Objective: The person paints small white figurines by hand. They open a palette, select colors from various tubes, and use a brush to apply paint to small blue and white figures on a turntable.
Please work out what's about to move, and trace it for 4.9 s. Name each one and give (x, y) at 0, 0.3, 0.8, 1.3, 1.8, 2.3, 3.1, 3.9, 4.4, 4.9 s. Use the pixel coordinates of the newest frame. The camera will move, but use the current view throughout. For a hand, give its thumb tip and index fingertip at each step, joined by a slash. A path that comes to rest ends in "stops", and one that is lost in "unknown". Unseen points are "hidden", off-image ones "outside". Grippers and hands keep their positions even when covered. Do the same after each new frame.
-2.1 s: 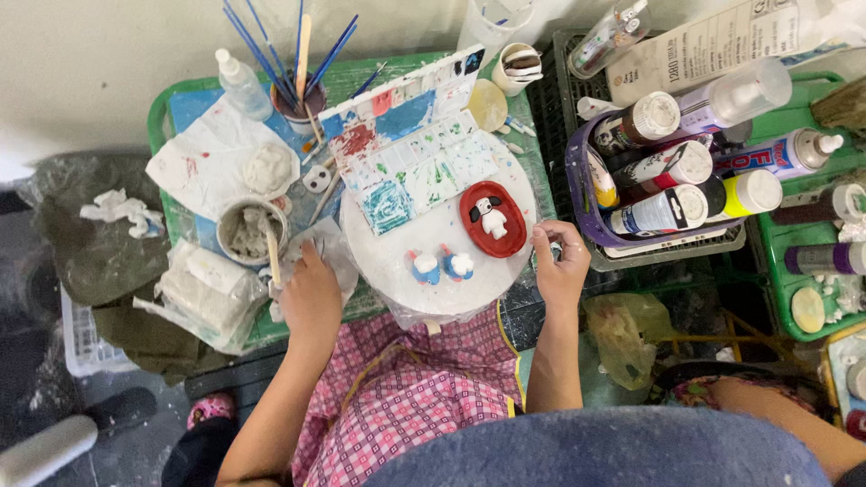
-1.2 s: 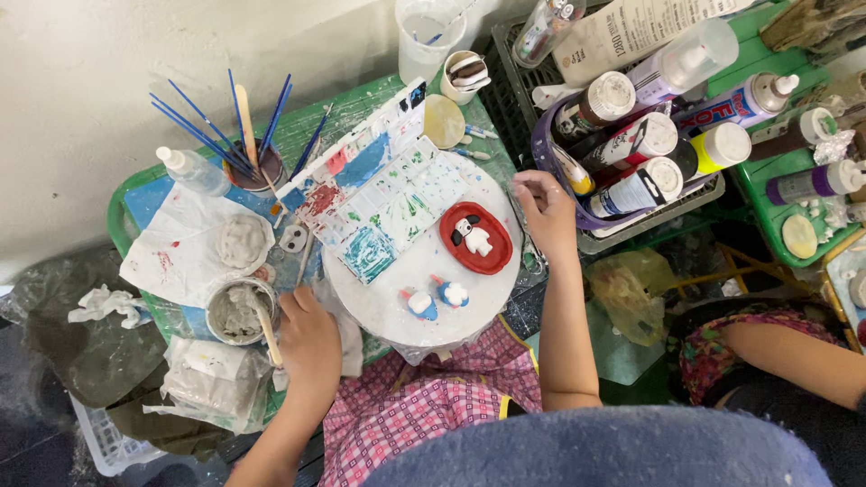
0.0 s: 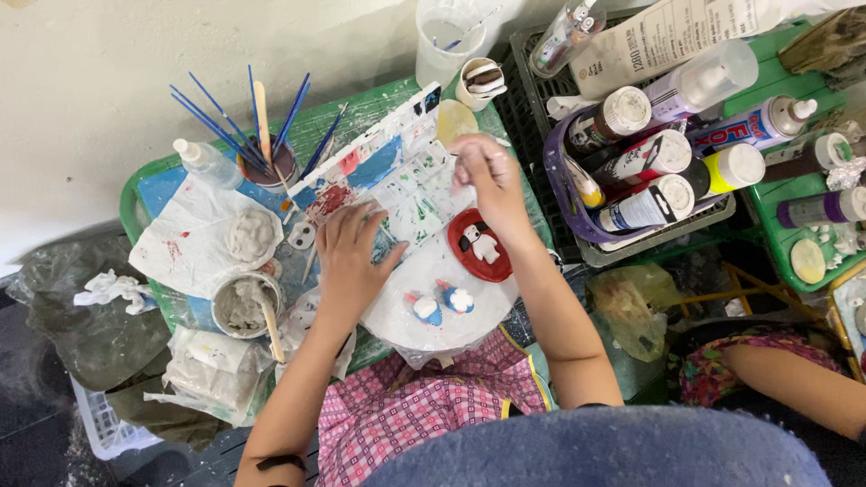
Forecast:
white folding paint palette: (379, 179) (377, 174) (375, 171) (373, 173) (365, 170) (375, 183) (362, 203) stops
thin pink craft tool: (457, 160) (437, 179) (405, 209) (394, 217) (399, 217) (433, 213) (473, 225) (472, 242) (474, 251) (494, 259)
left hand: (404, 248)/(383, 214) (415, 261)/(382, 216) (412, 264)/(382, 220) (412, 266)/(384, 222) (409, 268)/(384, 225) (399, 247)/(390, 222) (350, 273)/(343, 259) (137, 355)/(118, 346) (223, 370)/(221, 362) (284, 371)/(285, 375)
right hand: (464, 147)/(447, 148) (416, 210)/(405, 193) (410, 213)/(411, 207) (408, 220)/(407, 212) (404, 221)/(405, 216) (425, 218)/(428, 211) (461, 229)/(466, 223) (458, 243)/(462, 237) (461, 253)/(467, 245) (484, 255)/(480, 240)

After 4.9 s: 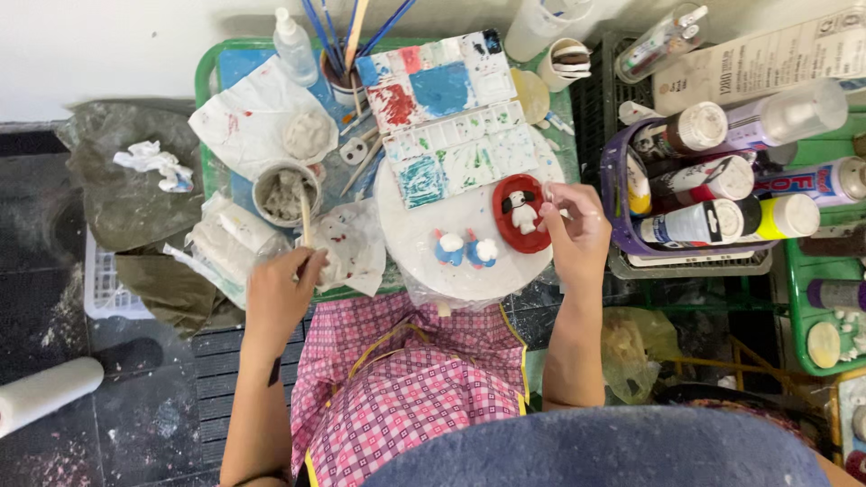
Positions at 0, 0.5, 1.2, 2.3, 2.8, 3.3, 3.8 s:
white folding paint palette: (448, 119) (448, 119) (448, 119) (448, 119) (444, 110) (457, 115) (481, 116)
thin pink craft tool: (555, 212) (489, 233) (328, 230) hidden hidden hidden hidden
left hand: (321, 256)/(319, 262) (450, 261)/(459, 226) (321, 258)/(317, 259) (384, 183)/(362, 144) (374, 122)/(370, 91) (381, 129)/(377, 97) (394, 100)/(397, 81)
right hand: (546, 206)/(549, 190) (495, 240)/(504, 224) (586, 197)/(580, 187) (587, 210)/(586, 191) (544, 199)/(544, 176) (551, 201)/(548, 180) (614, 103)/(596, 63)

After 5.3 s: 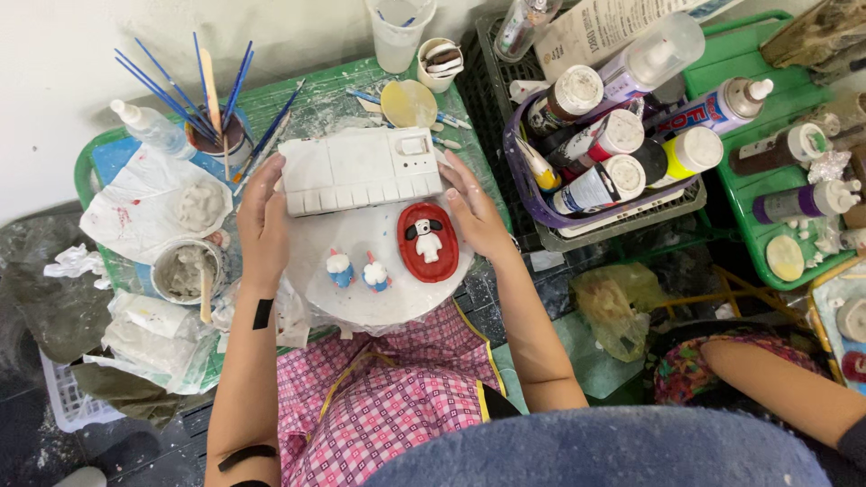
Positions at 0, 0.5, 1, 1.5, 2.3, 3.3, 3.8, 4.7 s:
blue and white figurine: (340, 268) (340, 268) (340, 268) (340, 268) (340, 268) (330, 280) (321, 267) (327, 265)
blue and white figurine: (375, 275) (375, 275) (375, 275) (375, 275) (375, 275) (423, 263) (391, 259) (358, 263)
left hand: (278, 196)/(279, 162) (295, 192)/(284, 163) (289, 208)/(282, 199) (283, 256)/(296, 256) (322, 311)/(303, 293) (347, 297)/(316, 259) (335, 282)/(300, 256) (331, 293)/(297, 257)
right hand: (449, 192)/(448, 153) (449, 188)/(449, 153) (446, 191)/(459, 158) (386, 218)/(380, 204) (446, 254)/(446, 231) (424, 278)/(437, 223) (383, 277)/(397, 229) (448, 231)/(459, 207)

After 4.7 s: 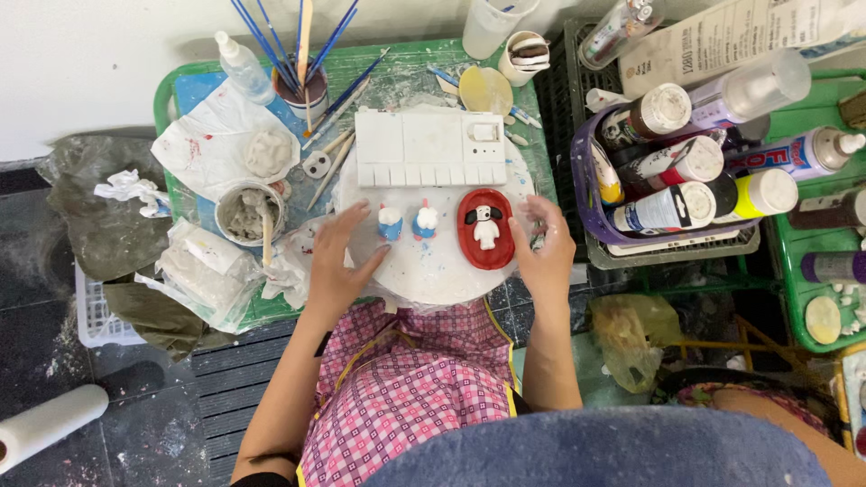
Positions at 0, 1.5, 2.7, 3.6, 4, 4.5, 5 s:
blue and white figurine: (390, 223) hidden (202, 155) (195, 157) stops
blue and white figurine: (425, 222) (425, 222) (425, 222) (425, 222) (425, 222) (428, 228) (318, 194)
left hand: (386, 251)/(364, 209) (403, 274)/(398, 207) (221, 169)/(184, 120) (262, 221)/(218, 167) (421, 261)/(414, 209) (425, 247)/(429, 202) (331, 221)/(305, 163)
right hand: (512, 218)/(530, 198) (503, 220)/(509, 204) (505, 221)/(509, 203) (480, 213)/(470, 195) (504, 219)/(502, 203) (509, 226)/(508, 208) (492, 222)/(490, 204)

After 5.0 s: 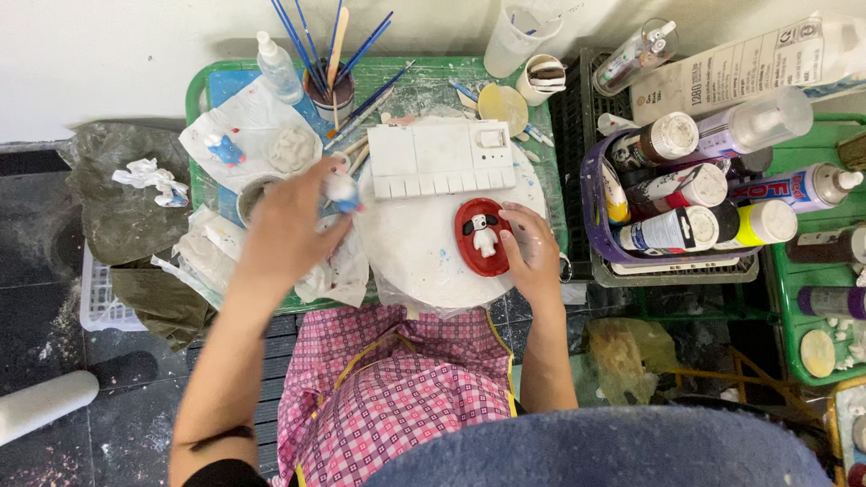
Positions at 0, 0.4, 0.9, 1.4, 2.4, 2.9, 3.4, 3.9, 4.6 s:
white folding paint palette: (441, 158) (441, 158) (441, 158) (441, 158) (441, 158) (441, 158) (439, 155) (443, 152) (438, 138)
blue and white figurine: (342, 191) (257, 134) (259, 116) (257, 130) (246, 132) stops
left hand: (351, 218)/(332, 161) (278, 156)/(245, 103) (277, 138)/(254, 100) (270, 149)/(252, 115) (389, 276)/(384, 270) (383, 205)/(369, 168) (381, 199)/(371, 171) (381, 185)/(371, 166) (373, 100)/(374, 83)
right hand: (504, 230)/(502, 213) (494, 229)/(494, 210) (484, 220)/(484, 201) (485, 218)/(486, 200) (527, 234)/(537, 220) (529, 205)/(534, 187) (509, 187)/(518, 169) (515, 175)/(526, 158) (487, 112)/(491, 90)

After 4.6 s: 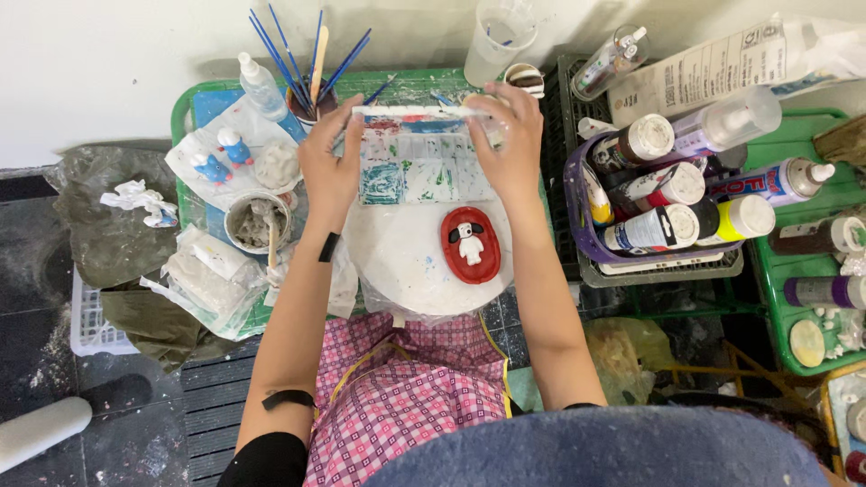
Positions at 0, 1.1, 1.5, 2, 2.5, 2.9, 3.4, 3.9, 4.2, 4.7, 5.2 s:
thin pink craft tool: (327, 253) (327, 253) (327, 253) (327, 253) (327, 253) (331, 266) (328, 270) (355, 281) (352, 281) (354, 281) (321, 278)
left hand: (356, 117)/(357, 100) (335, 149)/(318, 113) (347, 319)/(336, 283) (328, 324)/(329, 312) (335, 317)/(331, 303) (331, 298)/(332, 285) (340, 293)/(335, 285) (367, 283)/(365, 279) (367, 285)/(365, 278) (366, 282)/(357, 273) (346, 271)/(342, 266)
right hand: (469, 124)/(472, 103) (486, 203)/(488, 181) (409, 280)/(405, 260) (366, 301)/(359, 299) (375, 305)/(364, 298) (374, 302)/(373, 297) (377, 312)/(354, 293) (378, 284)/(376, 270) (378, 284)/(375, 269) (386, 281)/(385, 272) (433, 256)/(437, 247)

